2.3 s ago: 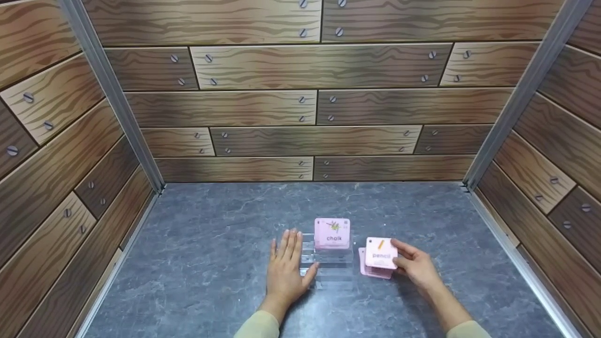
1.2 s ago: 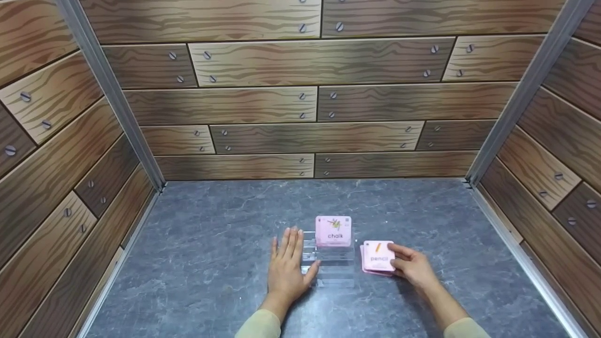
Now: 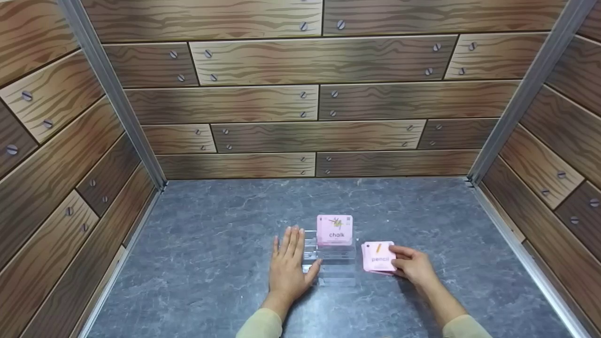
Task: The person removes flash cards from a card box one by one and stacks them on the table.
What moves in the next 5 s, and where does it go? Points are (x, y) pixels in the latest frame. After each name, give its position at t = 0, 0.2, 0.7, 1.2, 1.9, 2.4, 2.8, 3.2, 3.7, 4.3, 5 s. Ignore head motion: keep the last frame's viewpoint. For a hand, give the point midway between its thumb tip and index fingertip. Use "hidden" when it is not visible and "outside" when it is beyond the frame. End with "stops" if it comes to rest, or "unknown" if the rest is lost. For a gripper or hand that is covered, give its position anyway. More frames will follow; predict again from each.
pink pencil flash card: (379, 256) (379, 256) (378, 257) (378, 257) (371, 265) stops
right hand: (397, 257) (397, 257) (398, 257) (399, 256) (402, 255) (404, 251) (399, 243) (385, 235) (366, 231) (357, 229) (352, 229)

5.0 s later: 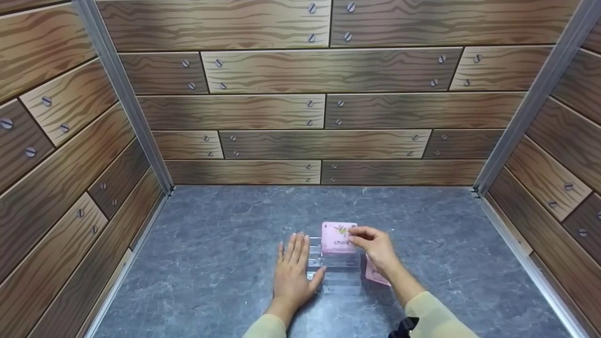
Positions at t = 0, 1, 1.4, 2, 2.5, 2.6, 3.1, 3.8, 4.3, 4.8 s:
pink chalk flash card: (340, 238) (340, 238) (341, 237) (341, 238) (342, 237) (342, 237) (345, 232) (351, 224) (355, 220) (359, 222)
right hand: (356, 237) (356, 237) (356, 237) (357, 237) (358, 237) (359, 237) (358, 232) (365, 223) (371, 220) (375, 220)

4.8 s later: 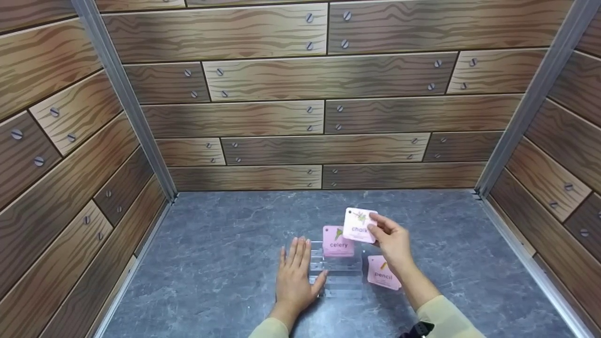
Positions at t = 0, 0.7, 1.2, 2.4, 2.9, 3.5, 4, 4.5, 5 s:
pink chalk flash card: (360, 225) (363, 226) (370, 229) (394, 254) (395, 259) (398, 262) (396, 264) (391, 266) (387, 267)
right hand: (376, 223) (381, 228) (388, 231) (413, 255) (415, 258) (417, 262) (415, 266) (409, 266) (404, 267)

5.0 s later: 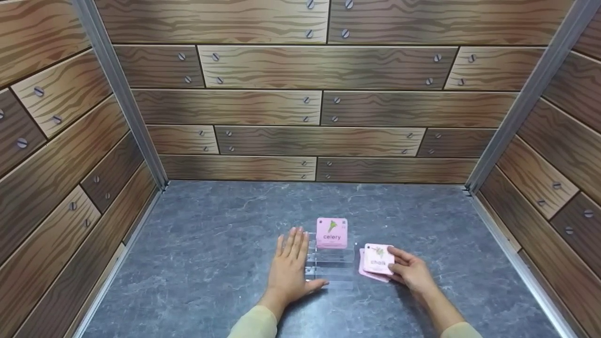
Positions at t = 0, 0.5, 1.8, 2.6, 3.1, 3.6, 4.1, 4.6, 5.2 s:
right hand: (395, 260) (393, 261) (396, 263) (401, 250) (383, 231) (362, 227) (353, 229) stops

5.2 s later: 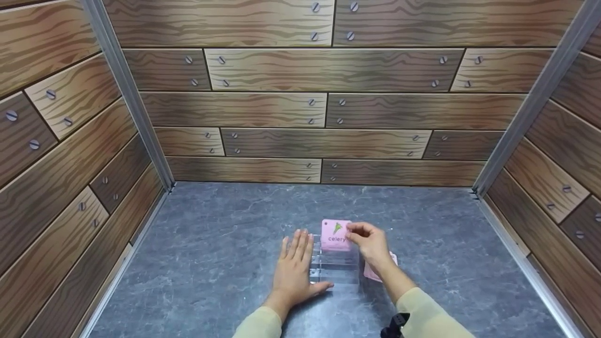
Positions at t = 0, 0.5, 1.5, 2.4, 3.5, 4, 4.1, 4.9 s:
pink celery flash card: (337, 235) (337, 235) (340, 233) (344, 226) (353, 217) (356, 216) (357, 216) (371, 220)
right hand: (354, 233) (356, 233) (356, 232) (362, 225) (372, 218) (376, 220) (376, 220) (390, 224)

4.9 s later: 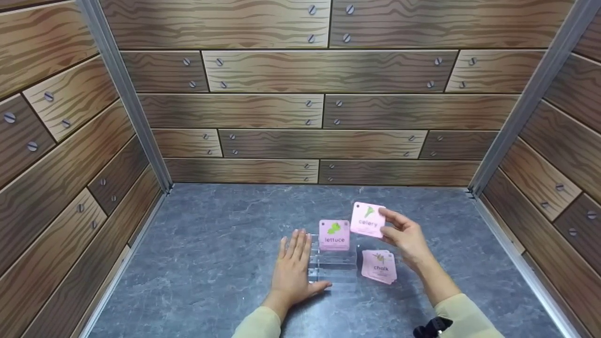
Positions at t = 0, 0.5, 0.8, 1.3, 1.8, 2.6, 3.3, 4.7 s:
pink celery flash card: (368, 220) (377, 223) (383, 226) (384, 236) (384, 248) (382, 259) stops
right hand: (387, 223) (397, 226) (401, 229) (402, 238) (402, 249) (398, 259) stops

